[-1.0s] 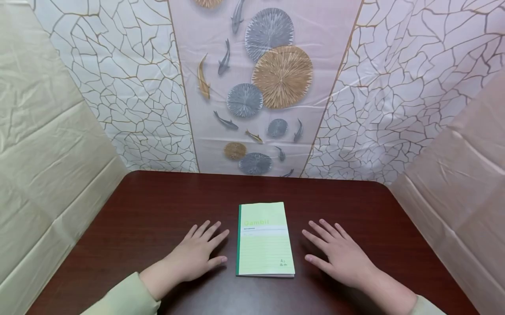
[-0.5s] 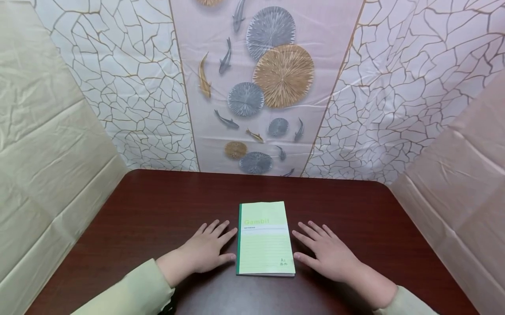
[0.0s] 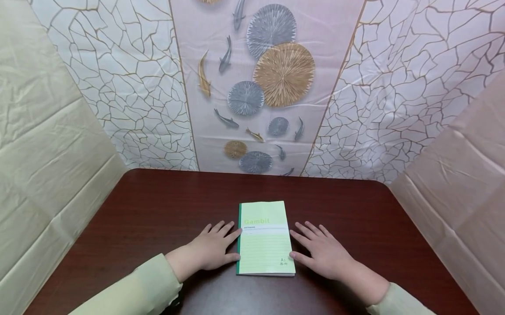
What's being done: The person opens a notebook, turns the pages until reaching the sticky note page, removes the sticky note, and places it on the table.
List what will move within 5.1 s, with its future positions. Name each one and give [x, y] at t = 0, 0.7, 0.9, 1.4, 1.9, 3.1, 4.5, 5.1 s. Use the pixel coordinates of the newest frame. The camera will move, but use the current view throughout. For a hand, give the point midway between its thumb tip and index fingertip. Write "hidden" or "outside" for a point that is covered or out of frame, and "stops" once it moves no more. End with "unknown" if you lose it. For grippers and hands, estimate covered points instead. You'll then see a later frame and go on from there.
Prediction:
green notebook: [264, 238] [264, 238] [264, 238] [265, 236] [264, 235] [258, 239] [253, 238] [243, 238]

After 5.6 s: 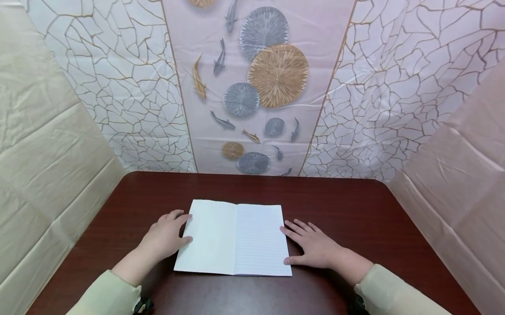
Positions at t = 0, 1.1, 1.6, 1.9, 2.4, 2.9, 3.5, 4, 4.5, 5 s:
left hand: [197, 227] [224, 240] [243, 249] [246, 250] unknown

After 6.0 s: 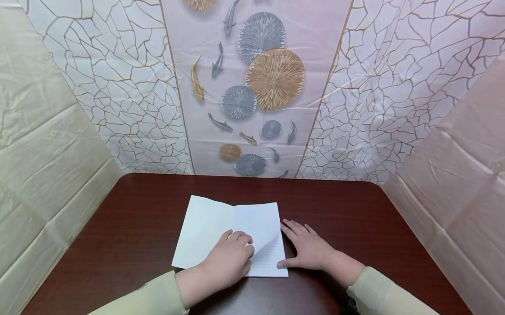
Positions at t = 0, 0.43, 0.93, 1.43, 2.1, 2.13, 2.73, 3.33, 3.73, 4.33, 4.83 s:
green notebook: [236, 227] [237, 236] [233, 239] stops
left hand: [254, 257] [239, 239] [214, 232] [201, 236] [183, 252] [183, 253] [181, 269] [181, 271] [182, 270] [183, 266] [202, 254]

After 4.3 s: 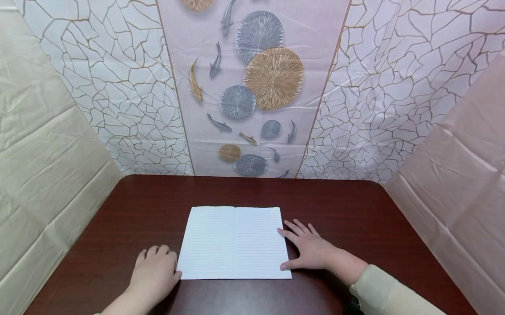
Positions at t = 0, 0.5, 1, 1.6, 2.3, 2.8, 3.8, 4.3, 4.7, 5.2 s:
green notebook: [234, 242] [234, 242] [235, 241] [236, 239] hidden hidden [237, 239] [238, 238] [237, 235] [237, 231]
left hand: [183, 268] [202, 256] [236, 253] [245, 256] unknown

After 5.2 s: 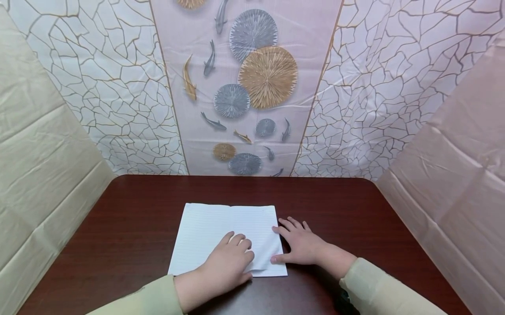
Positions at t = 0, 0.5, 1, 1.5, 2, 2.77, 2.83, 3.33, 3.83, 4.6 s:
green notebook: [232, 230] [231, 230] [231, 229] [230, 227] [240, 235] [230, 239] stops
left hand: [255, 266] [257, 263] [257, 260] [255, 256] [243, 242] [214, 234] [212, 235] [192, 245] [179, 258] [176, 274]

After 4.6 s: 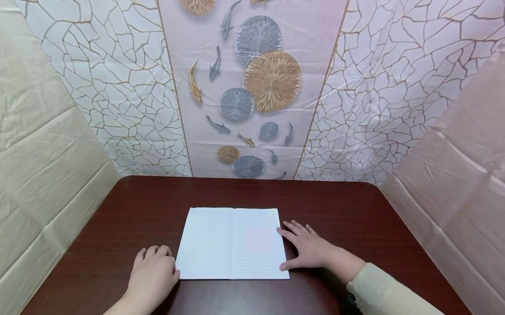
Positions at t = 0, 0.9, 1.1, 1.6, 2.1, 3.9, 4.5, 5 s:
left hand: [180, 274] [184, 266] [193, 263] [233, 252] [248, 250] unknown

